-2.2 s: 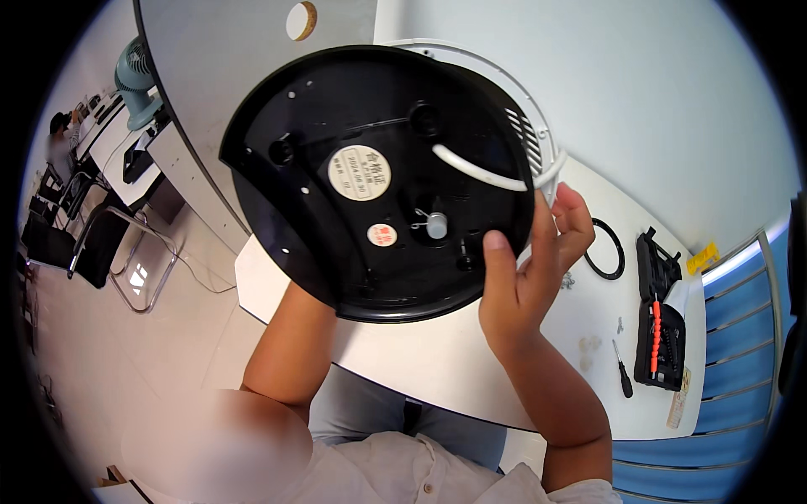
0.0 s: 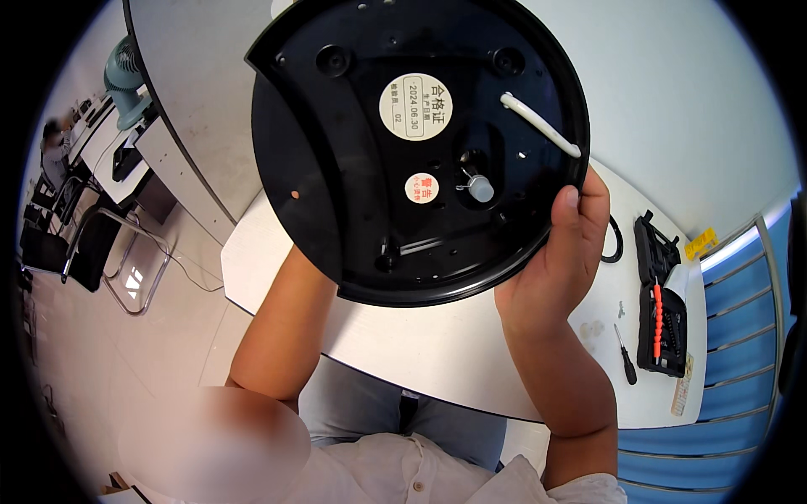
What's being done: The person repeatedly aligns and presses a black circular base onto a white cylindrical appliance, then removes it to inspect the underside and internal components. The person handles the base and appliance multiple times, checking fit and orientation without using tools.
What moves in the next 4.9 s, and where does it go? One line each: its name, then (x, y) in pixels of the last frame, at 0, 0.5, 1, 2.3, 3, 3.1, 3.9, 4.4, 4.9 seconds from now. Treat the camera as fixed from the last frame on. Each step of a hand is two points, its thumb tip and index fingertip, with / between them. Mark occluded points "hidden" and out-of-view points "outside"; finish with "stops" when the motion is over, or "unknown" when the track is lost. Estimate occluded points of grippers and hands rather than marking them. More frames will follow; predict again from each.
black circular base: (420, 145) (435, 139) (480, 150) (538, 221) (538, 214) (541, 216) (541, 220) (560, 239) (560, 247)
white cylindrical appliance body: hidden hidden hidden (394, 150) (397, 160) (394, 158) (416, 156) (395, 162) (394, 162)
right hand: (578, 188)/(563, 154) (587, 191)/(573, 156) (582, 180)/(564, 161) (566, 231)/(557, 197) (505, 284)/(521, 235) (507, 286)/(522, 238) (512, 290)/(518, 248) (524, 325)/(538, 266) (518, 337)/(532, 302)

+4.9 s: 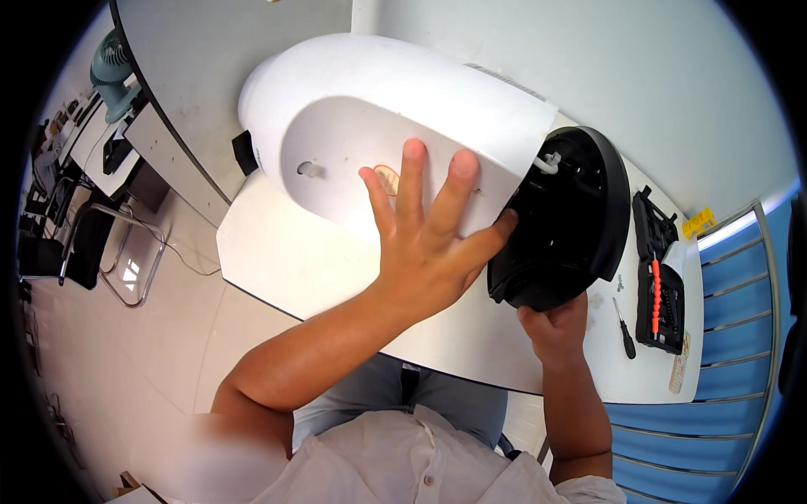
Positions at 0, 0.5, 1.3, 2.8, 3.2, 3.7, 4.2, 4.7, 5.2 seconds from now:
black circular base: (561, 218) (562, 285) (518, 345) (436, 298) (425, 321) (407, 273) (377, 270) (400, 302) (382, 211)
white cylindrical appliance body: (391, 132) (394, 179) (365, 245) (358, 180) (364, 186) (367, 106) (369, 95) (383, 149) (328, 25)
left hand: (478, 220)/(505, 216) (486, 297)/(482, 252) (432, 366)/(437, 347) (398, 344)/(401, 318) (404, 318)/(411, 295) (380, 289)/(394, 266) (332, 267)/(354, 242) (363, 286)/(386, 265) (356, 235)/(389, 215)
right hand: (519, 309)/(533, 273) (488, 356)/(501, 325) (453, 386)/(470, 372) (488, 271)/(522, 223) (488, 303)/(521, 263) (489, 282)/(528, 237) (496, 278)/(517, 248) (490, 304)/(517, 272) (486, 221)/(524, 180)

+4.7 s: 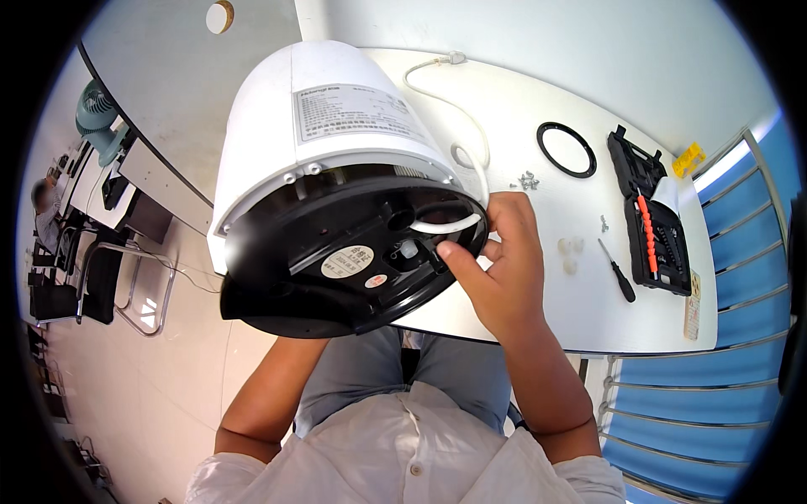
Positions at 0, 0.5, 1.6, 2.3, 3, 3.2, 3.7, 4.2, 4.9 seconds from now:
black circular base: (353, 258) (313, 175) (278, 160) (242, 146) (239, 159) (247, 161) (258, 158) (258, 153) (272, 152)
white cylindrical appliance body: (328, 132) (258, 44) hidden hidden (317, 32) (315, 30) hidden hidden hidden
left hand: (329, 255)/(351, 235) (313, 208)/(342, 188) (267, 187)/(303, 159) (215, 180)/(253, 142) (214, 188)/(255, 148) (240, 183)/(269, 155) (242, 173)/(289, 140) (236, 170)/(281, 137) (253, 169)/(291, 142)
right hand: (440, 250)/(464, 215) (411, 167)/(440, 123) (410, 163)/(417, 98) (359, 196)/(381, 85) (349, 219)/(385, 102) (361, 221)/(400, 111) (366, 210)/(418, 109) (380, 190)/(422, 106) (396, 203)/(422, 115)

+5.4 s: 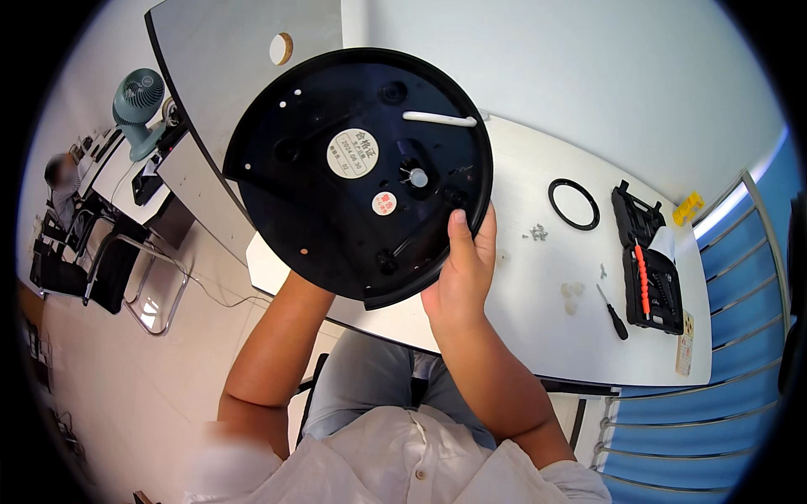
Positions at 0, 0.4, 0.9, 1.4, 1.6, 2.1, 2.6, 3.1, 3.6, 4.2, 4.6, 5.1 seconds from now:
black circular base: (359, 176) (353, 168) (380, 169) (397, 165) (401, 170) (402, 172) (392, 169) (381, 169) (359, 170) (343, 179) (344, 182) (355, 199)
left hand: (311, 181)/(362, 160) (314, 175)/(346, 153) (230, 133)/(236, 85) (304, 123)/(329, 75) (308, 128)/(330, 79) (313, 127)/(335, 71) (305, 127)/(319, 76) (294, 133)/(297, 82) (246, 228)/(239, 191) (257, 249)/(232, 204) (261, 254)/(234, 205) (277, 272)/(237, 214)
right hand: (457, 208)/(461, 178) (468, 200)/(459, 168) (484, 208)/(481, 177) (474, 213)/(485, 181) (474, 219)/(483, 186) (470, 229)/(482, 190) (457, 229)/(474, 189) (455, 220)/(469, 181) (483, 164)/(471, 98) (460, 148)/(445, 103) (460, 153)/(447, 105) (471, 179)/(457, 118)

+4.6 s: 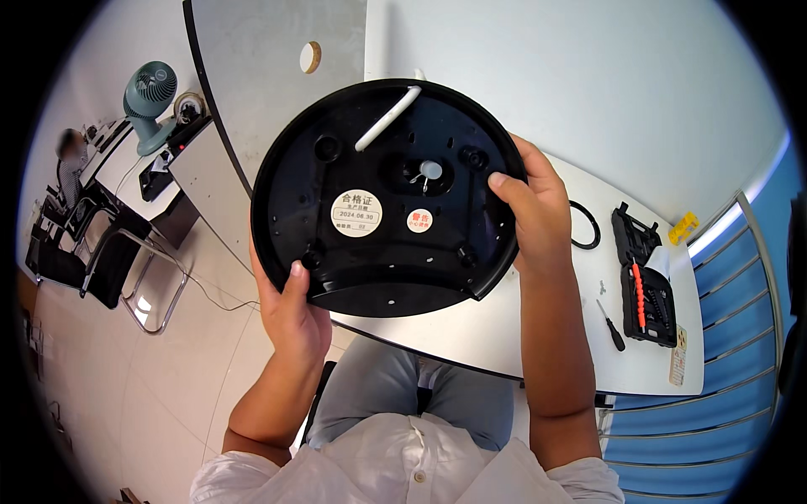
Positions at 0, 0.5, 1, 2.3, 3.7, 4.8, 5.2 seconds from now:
black circular base: (387, 198) (397, 214) (395, 229) (385, 236) (466, 246) (489, 312) (483, 308)
white cylindrical appliance body: hidden (338, 114) (347, 123) (363, 121) (431, 134) (549, 230) (567, 231)
left hand: (300, 261)/(267, 210) (316, 280)/(270, 219) (309, 297)/(263, 224) (226, 299)/(269, 236) (359, 232)/(370, 180) (481, 310)/(500, 279) (541, 308)/(528, 261)
right hand: (494, 178)/(483, 134) (501, 202)/(490, 145) (506, 218)/(491, 157) (499, 215)/(472, 167) (555, 258)/(557, 231) (510, 341)/(529, 321) (523, 357)/(567, 315)

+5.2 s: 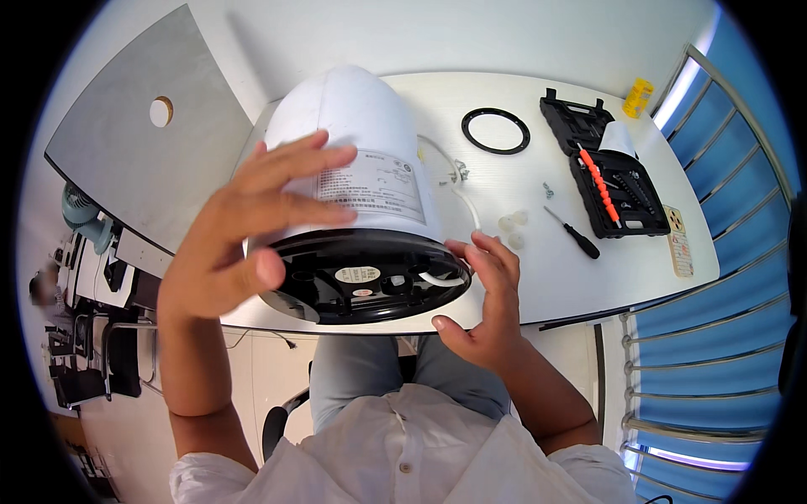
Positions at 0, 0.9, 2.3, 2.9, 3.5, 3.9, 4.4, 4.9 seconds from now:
black circular base: (361, 275) (370, 317) (480, 297) (431, 203) (398, 209) (373, 201) (405, 186) (418, 167)
white cylindrical appliance body: (347, 157) (315, 187) (336, 190) (249, 187) (272, 183) (271, 179) (276, 182) (283, 176)
left hand: (299, 283)/(339, 213) (314, 238)/(339, 193) (333, 362)/(342, 241) (327, 321)/(308, 236) (354, 302)/(344, 234) (348, 289)/(335, 227) (354, 259)/(343, 202) (378, 226)/(361, 167)
right hand: (445, 311)/(466, 248) (453, 293)/(443, 266) (551, 250)/(546, 225) (454, 179)/(430, 168) (356, 326)/(394, 241) (346, 300)/(368, 232) (400, 285)/(417, 227) (425, 249)/(428, 234)

